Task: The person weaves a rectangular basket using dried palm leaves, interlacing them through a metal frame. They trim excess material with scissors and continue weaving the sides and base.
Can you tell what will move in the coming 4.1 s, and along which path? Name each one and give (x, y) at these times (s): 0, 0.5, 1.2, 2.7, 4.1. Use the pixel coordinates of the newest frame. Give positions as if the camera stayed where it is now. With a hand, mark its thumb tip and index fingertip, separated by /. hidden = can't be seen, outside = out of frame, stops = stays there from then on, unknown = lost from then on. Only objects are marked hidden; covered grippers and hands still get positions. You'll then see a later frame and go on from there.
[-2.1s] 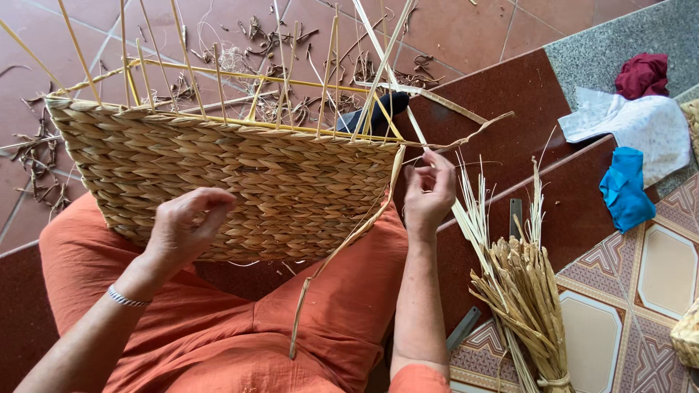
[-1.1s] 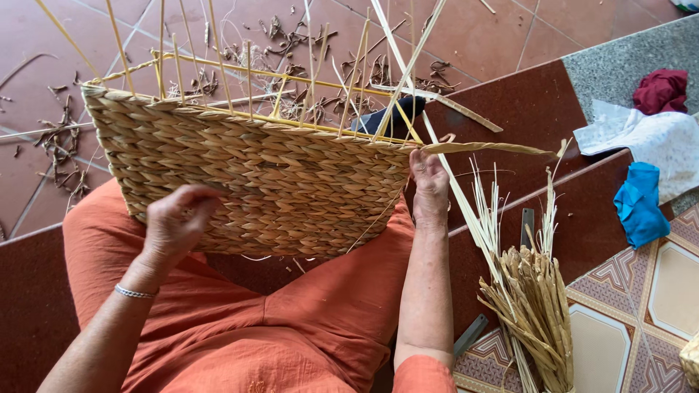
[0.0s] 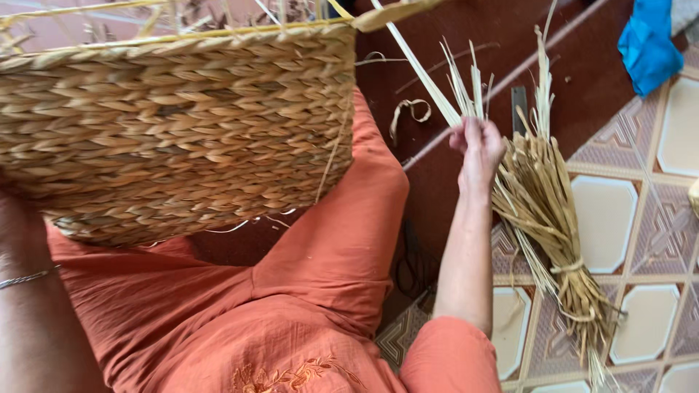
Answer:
woven basket with yellow metal frame: (175, 131) (180, 127) (199, 76) (121, 65) (184, 68)
dark metal scissors: (413, 265) (410, 257) (405, 143) outside (285, 73)
left hand: outside/(13, 160) outside outside outside outside
right hand: (470, 120)/(462, 123) (412, 272)/(423, 262) (406, 155)/(424, 126) (98, 18)/outside (312, 99)/(322, 58)

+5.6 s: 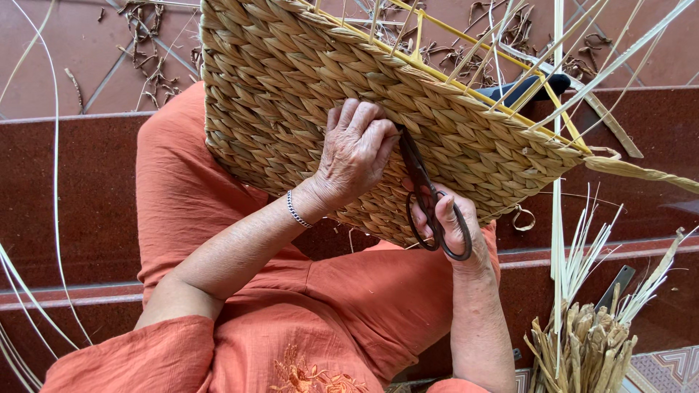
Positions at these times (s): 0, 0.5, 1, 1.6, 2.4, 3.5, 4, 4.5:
woven basket with yellow metal frame: (366, 115) (365, 116) (355, 133) (368, 148) (368, 149) (390, 153) (430, 133) (362, 241)
dark metal scissors: (426, 191) (424, 190) (487, 259) (511, 237) (509, 241) (618, 236) outside outside
left hand: (395, 136)/(390, 132) (389, 144)/(386, 140) (393, 222)/(388, 217) (503, 168)/(512, 161) (468, 190)/(470, 188) (183, 10)/(223, 55) (184, 58)/(213, 44) (201, 216)/(210, 173)
right hand: (450, 199)/(408, 188) (431, 201)/(408, 186) (505, 287)/(467, 235) (545, 263)/(487, 213) (520, 258)/(491, 219) (633, 227)/(625, 201) outside (528, 383)/(572, 369)

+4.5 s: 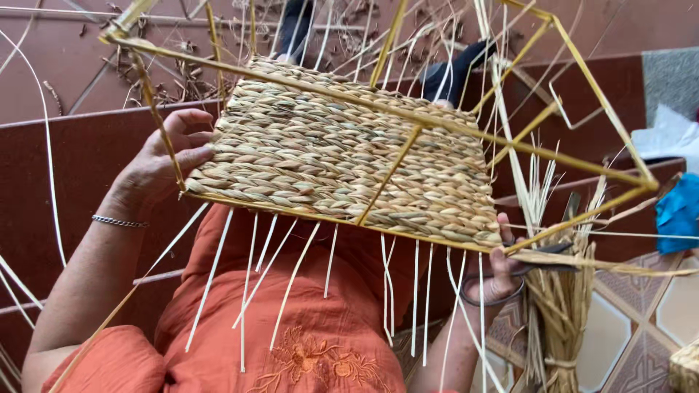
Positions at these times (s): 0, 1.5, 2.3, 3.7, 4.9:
woven basket with yellow metal frame: (349, 153) (385, 191) (380, 184) stops
dark metal scissors: (513, 265) (403, 296) (355, 250) (432, 295) (435, 273)
left hand: (208, 149)/(211, 117) (327, 208)/(333, 202) (341, 209)/(339, 206) (416, 253)/(421, 246) (404, 223)/(404, 212)
right hand: (497, 250)/(525, 230) (383, 311)/(405, 275) (338, 265)/(365, 236) (412, 308)/(437, 278) (415, 284)/(443, 256)

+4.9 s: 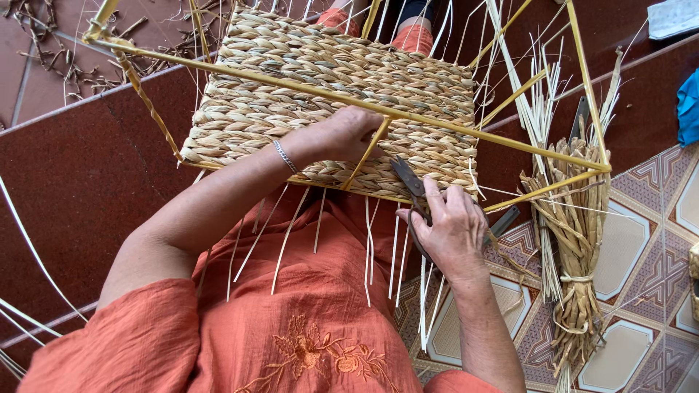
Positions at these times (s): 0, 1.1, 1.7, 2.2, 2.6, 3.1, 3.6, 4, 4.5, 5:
woven basket with yellow metal frame: (339, 104) (335, 102) (342, 110) (347, 109) (349, 110) (348, 88) (358, 89) (358, 84) stops
dark metal scissors: (421, 199) (492, 266) (440, 286) hidden hidden hidden hidden hidden hidden hidden
left hand: (378, 150)/(376, 136) (169, 143)/(165, 136) (202, 146)/(199, 129) (208, 147)/(213, 128) (201, 127)/(194, 119) (230, 134)/(219, 137) (288, 47)/(249, 9) (314, 56)/(270, 71) (311, 56)/(291, 45) (291, 17)/(283, 27)
right hand: (400, 216)/(427, 178) (481, 250)/(497, 248) (439, 276)/(465, 265) (454, 245)/(466, 245) (403, 232)/(407, 227) (309, 192)/(290, 179) (289, 177)/(286, 172) (287, 184)/(293, 187) (295, 189)/(293, 188) (283, 193)/(286, 153)

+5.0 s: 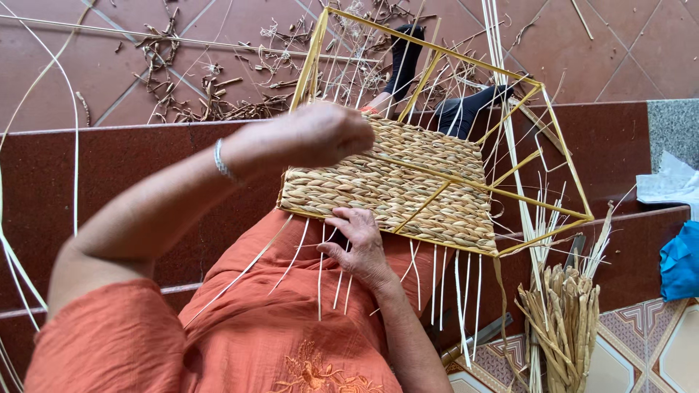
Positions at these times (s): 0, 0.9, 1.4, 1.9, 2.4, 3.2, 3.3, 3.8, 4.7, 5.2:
woven basket with yellow metal frame: (393, 180) (408, 172) (401, 181) (398, 177) (394, 175) (403, 169) (405, 169) (407, 168) (406, 173) (413, 165)
left hand: (370, 139)/(361, 142) (396, 77)/(392, 70) (388, 86)/(384, 79) (386, 49)/(384, 42) (387, 42)/(392, 43) (403, 160)/(379, 157) (404, 160)/(375, 159) (407, 157)/(373, 161) (410, 156)/(393, 154) (425, 158)/(394, 162)
right hand: (318, 250)/(329, 220) (331, 236)/(336, 224) (317, 246)/(325, 237) (316, 244)/(325, 236) (322, 244)/(327, 237) (336, 229)/(343, 227) (335, 231)/(343, 230) (335, 233)/(342, 233) (372, 240)/(370, 233) (386, 220)/(381, 211)

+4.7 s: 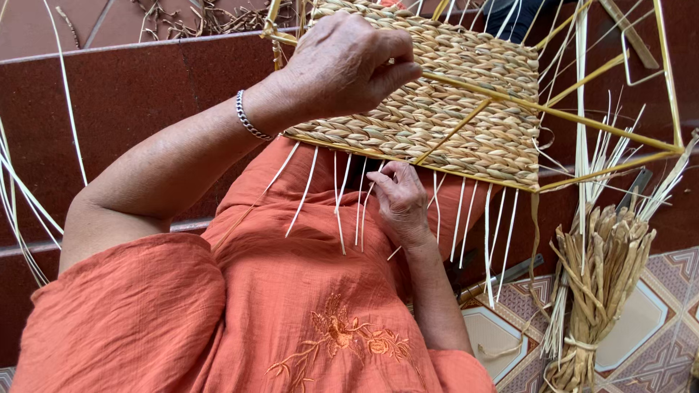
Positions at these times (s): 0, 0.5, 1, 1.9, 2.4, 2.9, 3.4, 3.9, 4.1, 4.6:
woven basket with yellow metal frame: (421, 96) (434, 84) (432, 77) stops
left hand: (417, 72)/(394, 69) (436, 75)/(393, 82) (433, 67)/(389, 74) (431, 72)/(387, 77) (428, 69)/(385, 73) (430, 72)/(387, 75) (430, 71)/(388, 77) (427, 71)/(403, 66) (424, 70)/(411, 58) (396, 112)/(391, 101)
right hand: (375, 181)/(373, 173) (391, 158)/(386, 147) (381, 169)/(374, 162) (396, 190)/(372, 183) (369, 165)/(363, 161) (366, 169)/(354, 174) (362, 177)/(352, 182) (360, 181)/(352, 184) (363, 178)/(353, 180) (377, 132)/(368, 140)

